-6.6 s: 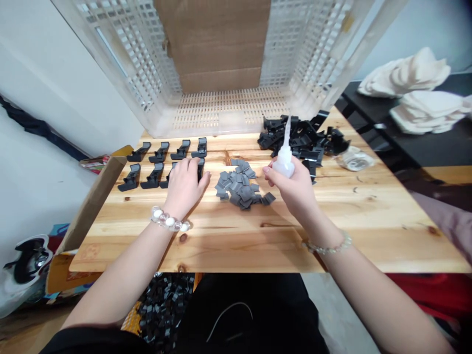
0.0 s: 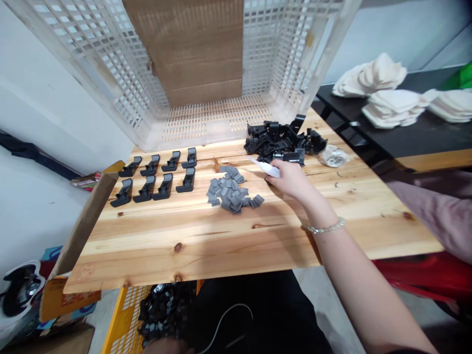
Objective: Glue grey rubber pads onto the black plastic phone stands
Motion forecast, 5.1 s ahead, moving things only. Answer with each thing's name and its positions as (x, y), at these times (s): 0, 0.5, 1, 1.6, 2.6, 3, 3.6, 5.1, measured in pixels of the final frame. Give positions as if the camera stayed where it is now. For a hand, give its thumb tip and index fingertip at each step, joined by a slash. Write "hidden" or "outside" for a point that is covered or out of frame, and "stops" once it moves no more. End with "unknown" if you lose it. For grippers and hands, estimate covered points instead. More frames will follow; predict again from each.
white glue bottle: (270, 170) (270, 177) (265, 162) (263, 167) (259, 169) (255, 178) (255, 174) (249, 176)
black plastic phone stand: hidden hidden (248, 187) (245, 188) (235, 191) (221, 187) (225, 191) (228, 193)
right hand: (269, 177)/(268, 174) (280, 185)/(272, 183) (247, 180)/(254, 168) (242, 179)/(254, 173) (242, 185)/(249, 176) (245, 190)/(247, 183) (237, 193)/(244, 182) (230, 195)/(241, 186)

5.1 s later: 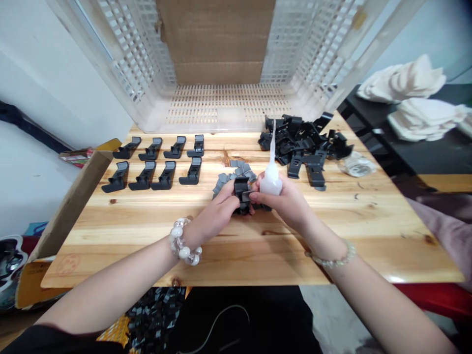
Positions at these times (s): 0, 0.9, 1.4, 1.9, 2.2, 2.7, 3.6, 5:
white glue bottle: (271, 178) (294, 158) (328, 152) (327, 164) (326, 166) (325, 166) (326, 169) (317, 176)
left hand: (242, 201)/(254, 187) (248, 188)/(250, 185) (250, 193)/(250, 192) (250, 198)/(250, 192) (250, 198)/(248, 192) (249, 198)/(248, 193) (249, 198)/(248, 191) (246, 192)/(246, 193)
right hand: (247, 197)/(259, 187) (297, 154)/(291, 160) (324, 145)/(328, 157) (315, 159)/(322, 165) (312, 164)/(321, 160) (310, 167)/(319, 163) (310, 169)/(318, 163) (295, 173)/(308, 166)

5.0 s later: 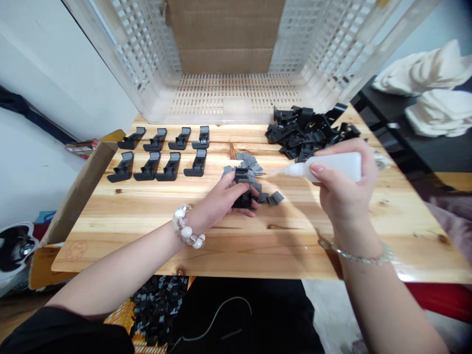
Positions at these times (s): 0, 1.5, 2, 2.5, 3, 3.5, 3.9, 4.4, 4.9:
white glue bottle: (330, 168) (339, 164) (340, 165) (352, 149) (303, 172) (297, 165) (276, 179) (290, 175) (285, 177)
black plastic phone stand: (242, 189) (246, 189) (247, 189) (249, 188) (255, 187) (253, 185) (254, 185) (257, 190) (257, 191)
left hand: (252, 185)/(253, 186) (257, 190)/(252, 183) (255, 190)/(253, 184) (258, 190)/(256, 186) (259, 193)/(263, 182) (258, 188)/(262, 178) (257, 189)/(264, 180) (261, 196)/(267, 182) (260, 196)/(267, 183)
right hand: (307, 165)/(321, 158) (318, 162)/(334, 156) (317, 164)/(333, 158) (348, 147)/(359, 140) (276, 181)/(284, 176) (272, 170)/(282, 164) (256, 191)/(261, 187) (264, 179)/(270, 177) (265, 182)/(269, 180)

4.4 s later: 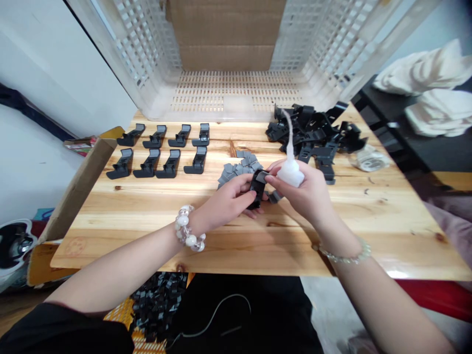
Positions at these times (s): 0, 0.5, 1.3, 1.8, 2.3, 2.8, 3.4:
white glue bottle: (291, 172) (286, 175) (288, 171) (286, 172) (297, 165) (289, 169) (289, 169)
black plastic phone stand: (257, 188) (257, 189) (258, 191) (258, 192) (257, 192) (250, 203) (248, 201)
left hand: (261, 194)/(267, 180) (260, 194)/(268, 181) (260, 199)/(267, 180) (258, 198)/(269, 184) (263, 195)/(268, 190) (263, 187)/(265, 200) (261, 187)/(263, 201)
right hand: (265, 177)/(270, 175) (265, 179)/(270, 178) (261, 182)/(272, 175) (260, 185)/(272, 178) (269, 177)/(276, 177) (263, 184)/(271, 180) (262, 184)/(270, 181)

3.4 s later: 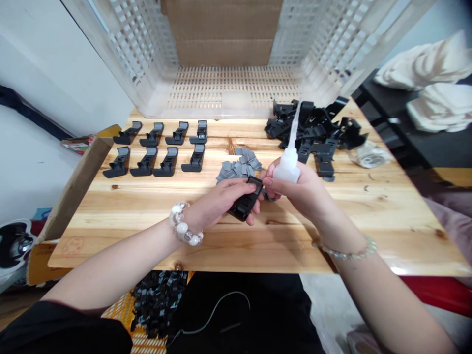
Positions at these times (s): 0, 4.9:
white glue bottle: (288, 166) (295, 154)
black plastic phone stand: (246, 199) (95, 210)
left hand: (259, 185)/(262, 198) (183, 333)/(188, 334)
right hand: (260, 181)/(268, 178) (275, 165)/(286, 163)

